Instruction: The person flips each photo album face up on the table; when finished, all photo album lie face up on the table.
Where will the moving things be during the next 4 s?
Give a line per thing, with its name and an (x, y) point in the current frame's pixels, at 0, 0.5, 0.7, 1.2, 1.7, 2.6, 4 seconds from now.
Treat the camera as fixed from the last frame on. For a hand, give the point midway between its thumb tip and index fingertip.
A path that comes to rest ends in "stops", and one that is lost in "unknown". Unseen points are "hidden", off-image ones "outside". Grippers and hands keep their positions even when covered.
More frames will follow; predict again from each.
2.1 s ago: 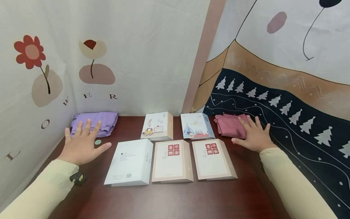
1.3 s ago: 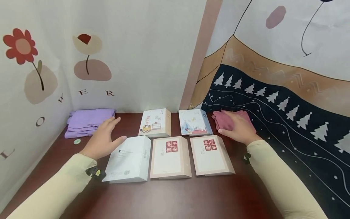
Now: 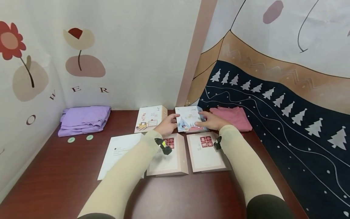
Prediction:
photo album with blue castle cover: (190, 119) (190, 118) (190, 118) (188, 117) (186, 118) (184, 113) (189, 118)
right hand: (193, 117) (193, 116) (192, 116) (193, 118) (191, 119) (182, 117) (198, 113)

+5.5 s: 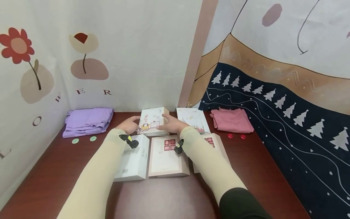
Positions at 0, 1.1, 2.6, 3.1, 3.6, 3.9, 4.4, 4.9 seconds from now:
left hand: (134, 122) (136, 119) (141, 119) (138, 119) (129, 120) (116, 129) (105, 149) (104, 154)
right hand: (155, 121) (155, 119) (163, 115) (160, 117) (158, 116) (150, 126) (135, 148) (130, 154)

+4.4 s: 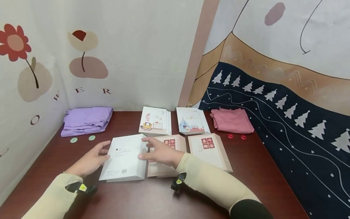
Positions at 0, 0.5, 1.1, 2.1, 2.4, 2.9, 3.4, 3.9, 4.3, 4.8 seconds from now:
left hand: (104, 149) (103, 154) (101, 149) (113, 148) (106, 149) (103, 145) (128, 143) (147, 151) (149, 152) (152, 154)
right hand: (135, 148) (130, 154) (132, 150) (132, 150) (135, 148) (138, 143) (162, 139) (174, 148) (173, 152) (173, 153)

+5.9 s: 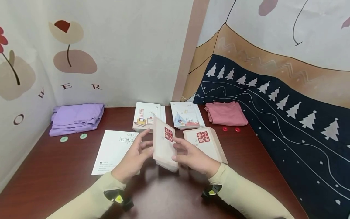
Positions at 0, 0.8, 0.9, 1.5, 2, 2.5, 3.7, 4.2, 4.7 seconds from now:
beige photo album with red characters: (165, 144) (168, 151) (167, 151) (163, 152) stops
left hand: (147, 139) (148, 147) (147, 148) (145, 143) (166, 141) (182, 145) (189, 145) (190, 146) (191, 141)
right hand: (167, 147) (177, 139) (176, 140) (177, 140) (197, 136) (208, 140) (206, 145) (207, 146) (203, 146)

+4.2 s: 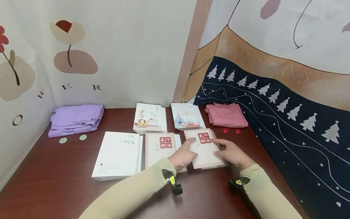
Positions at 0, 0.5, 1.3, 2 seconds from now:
beige photo album with red characters: (205, 148) (205, 146) (211, 141) (209, 146)
left hand: (191, 148) (192, 142) (199, 146) (190, 146)
right hand: (208, 148) (205, 147) (214, 138) (222, 144)

